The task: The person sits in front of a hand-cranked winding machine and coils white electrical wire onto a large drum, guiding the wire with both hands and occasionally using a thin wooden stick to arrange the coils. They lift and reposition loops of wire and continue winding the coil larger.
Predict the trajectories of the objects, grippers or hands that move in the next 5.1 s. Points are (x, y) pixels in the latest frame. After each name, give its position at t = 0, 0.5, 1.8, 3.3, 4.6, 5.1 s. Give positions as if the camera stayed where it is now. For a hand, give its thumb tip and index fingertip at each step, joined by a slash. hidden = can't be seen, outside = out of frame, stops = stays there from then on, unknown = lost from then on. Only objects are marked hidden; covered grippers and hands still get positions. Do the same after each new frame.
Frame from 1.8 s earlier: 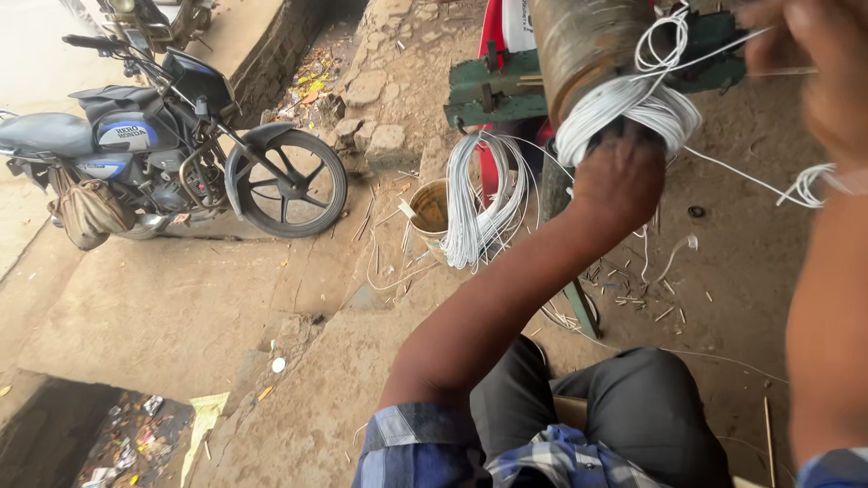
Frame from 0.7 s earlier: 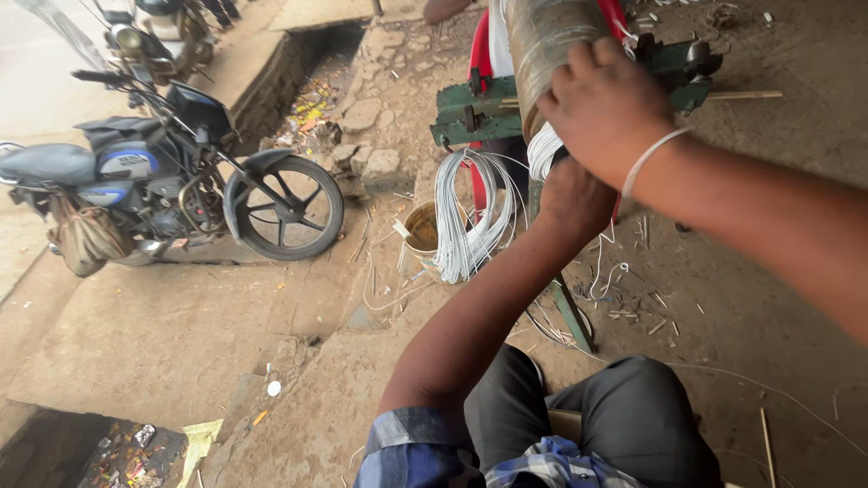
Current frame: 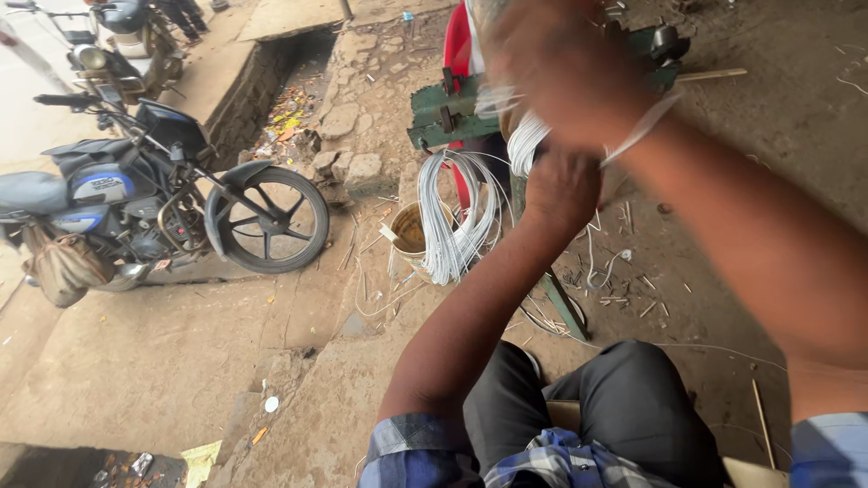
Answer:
long thin wooden stick: (694, 77) hidden hidden (699, 79) (685, 395) (568, 350)
small loop of white wire: (498, 99) (486, 124) stops
left hand: (584, 178)/(589, 156) (581, 184)/(587, 156) (495, 188)/(504, 176) (495, 209)/(512, 183) (517, 270)/(533, 264) (470, 186)/(483, 159)
right hand: (513, 75)/(499, 67) (653, 243)/(677, 197) (529, 219)/(549, 165) (791, 46)/(791, 48) (570, 318)/(551, 266) (510, 214)/(528, 163)

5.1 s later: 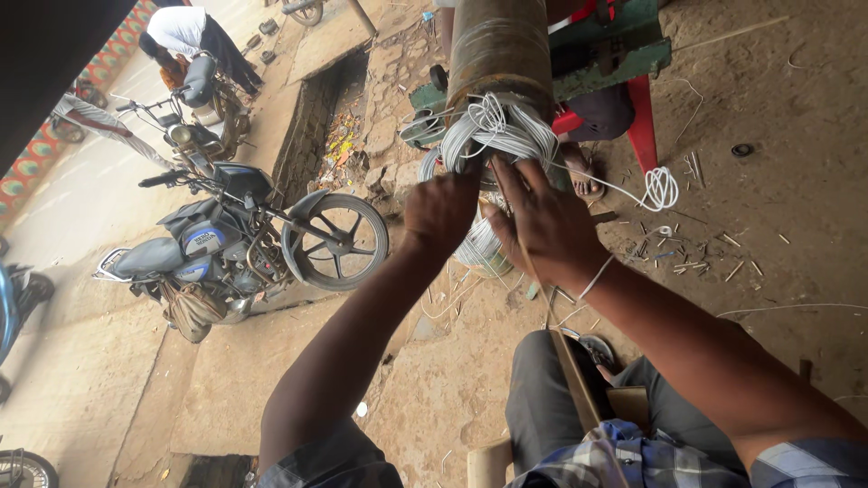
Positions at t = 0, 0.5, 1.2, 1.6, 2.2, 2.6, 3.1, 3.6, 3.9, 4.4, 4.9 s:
long thin wooden stick: (559, 339) (582, 329) (585, 317) (527, 311) (522, 283) (496, 251) (487, 232) (484, 212) hidden hidden hidden
left hand: (468, 180)/(476, 151) (481, 181)/(485, 163) (469, 188)/(478, 160) (469, 184)/(441, 128) (461, 173)/(450, 137) (465, 171)/(453, 146) (466, 160)/(455, 140) (464, 158)/(451, 139) (465, 162)/(451, 137) (463, 164)/(447, 144) (458, 162)/(434, 132)
right hand: (486, 208)/(495, 153) (498, 192)/(503, 155) (497, 182)/(499, 165) (482, 195)/(493, 178) (484, 195)/(497, 177) (490, 204)/(494, 181) (492, 190)/(496, 179) (481, 186)/(489, 171) (492, 195)/(492, 165) (484, 200)/(482, 174) (477, 186)/(484, 182)

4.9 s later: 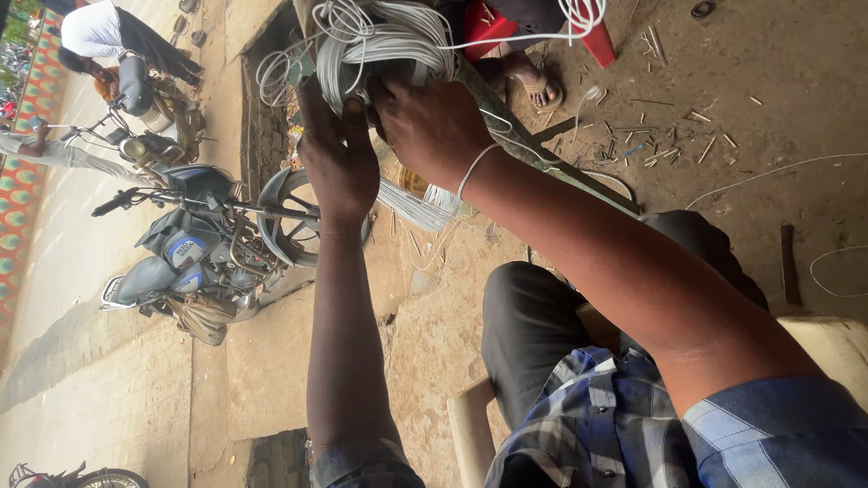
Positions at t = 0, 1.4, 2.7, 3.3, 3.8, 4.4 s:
short wooden stick: hidden (416, 54) (546, 125) (617, 240) (717, 403) hidden
left hand: (351, 100)/(314, 71) (378, 86)/(343, 56) (463, 162)/(476, 151) (513, 89)/(434, 37) (487, 42)/(468, 6) (512, 22)/outside
right hand: (384, 123)/(391, 116) (421, 64)/(439, 15) (615, 97)/(622, 103) (722, 243)/(705, 235) (712, 388)/(697, 381) (604, 452)/(580, 454)

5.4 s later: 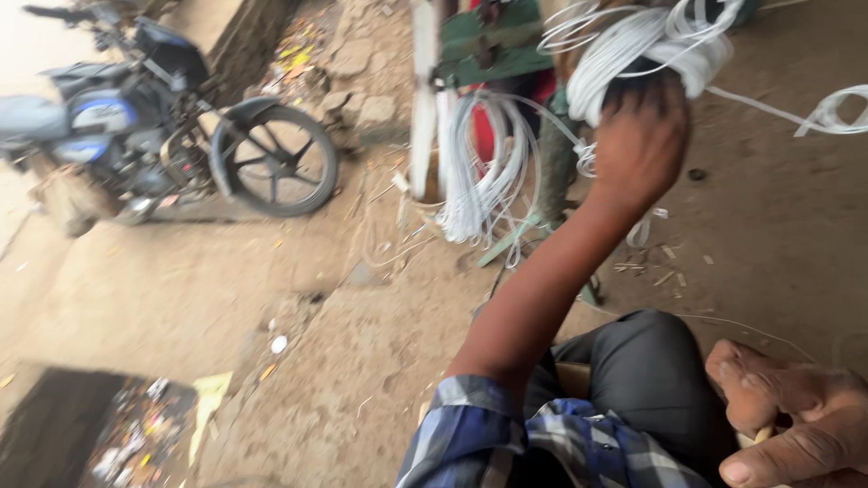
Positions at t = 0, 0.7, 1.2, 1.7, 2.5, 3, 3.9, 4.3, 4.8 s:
short wooden stick: (762, 435) (612, 462) (740, 150) hidden hidden hidden hidden hidden hidden
left hand: (676, 109)/(664, 78) (664, 104)/(650, 68) (672, 114)/(664, 70) (697, 125)/(689, 77) (648, 120)/(552, 78) (655, 97)/(566, 57) (659, 94)/(569, 54) (665, 93)/(568, 47) (662, 107)/(567, 55)
right hand: (749, 478)/(729, 467) (633, 442)/(609, 465) (791, 199)/(772, 155) (717, 114)/(716, 78) (704, 119)/(715, 112) (705, 124)/(711, 119) (701, 109)/(707, 104) (716, 110)/(724, 109) (712, 125)/(720, 126)

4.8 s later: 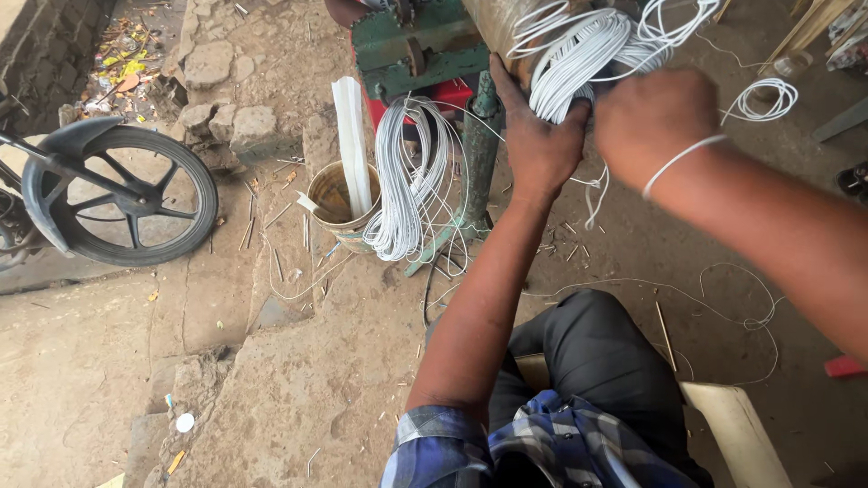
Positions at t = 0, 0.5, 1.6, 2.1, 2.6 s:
right hand: (624, 120)/(628, 120) (629, 130)/(614, 80) (637, 119)/(631, 116) (612, 128)/(616, 126) (624, 120)/(612, 81)

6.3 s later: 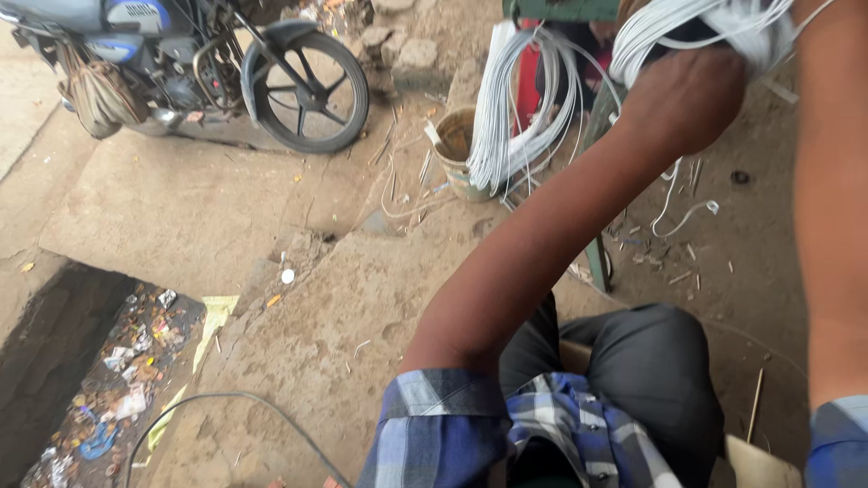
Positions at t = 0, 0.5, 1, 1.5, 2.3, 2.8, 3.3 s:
long thin wooden stick: hidden hidden outside outside (719, 317) (819, 394) (826, 384)
left hand: (722, 81)/(724, 84) (700, 84)/(700, 78) (645, 114)/(651, 105) (650, 97)/(663, 86) (679, 188)/(691, 173) (707, 98)/(728, 68) (707, 99)/(741, 68)

